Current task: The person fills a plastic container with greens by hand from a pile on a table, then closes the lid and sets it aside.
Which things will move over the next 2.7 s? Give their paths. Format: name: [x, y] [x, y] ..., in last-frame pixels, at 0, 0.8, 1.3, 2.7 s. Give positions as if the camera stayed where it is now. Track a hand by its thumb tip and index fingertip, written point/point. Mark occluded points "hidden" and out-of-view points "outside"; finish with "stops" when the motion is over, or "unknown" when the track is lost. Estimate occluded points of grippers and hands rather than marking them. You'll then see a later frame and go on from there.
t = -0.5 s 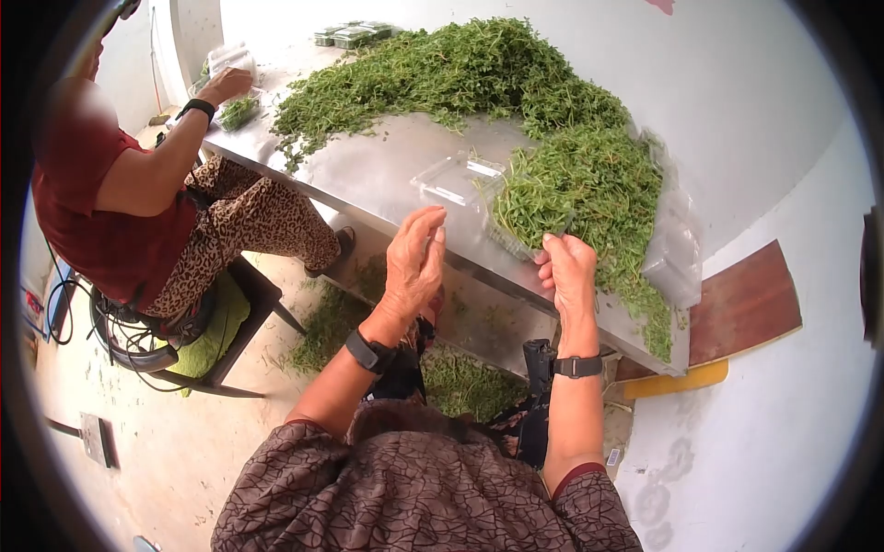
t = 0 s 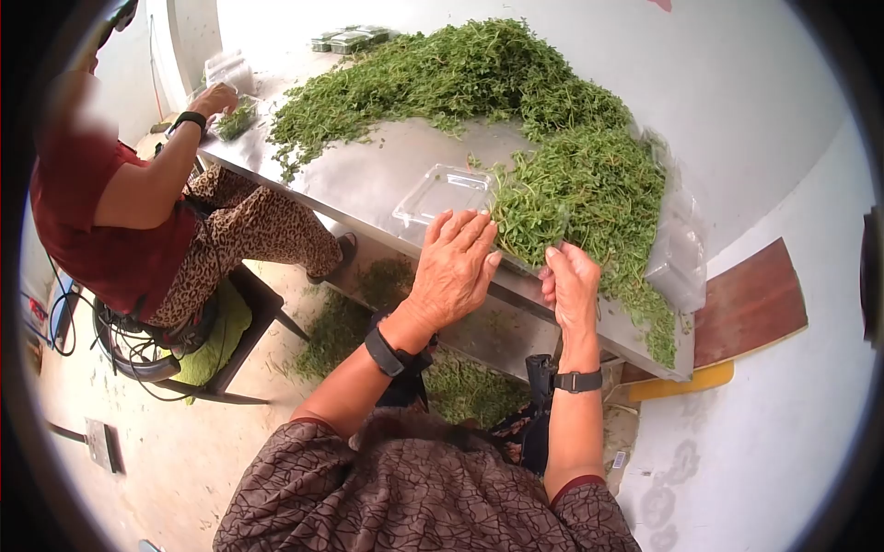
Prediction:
left hand: [491, 255]/[495, 224] [494, 200]/[493, 188] [520, 180]/[518, 164] [484, 217]/[481, 200]

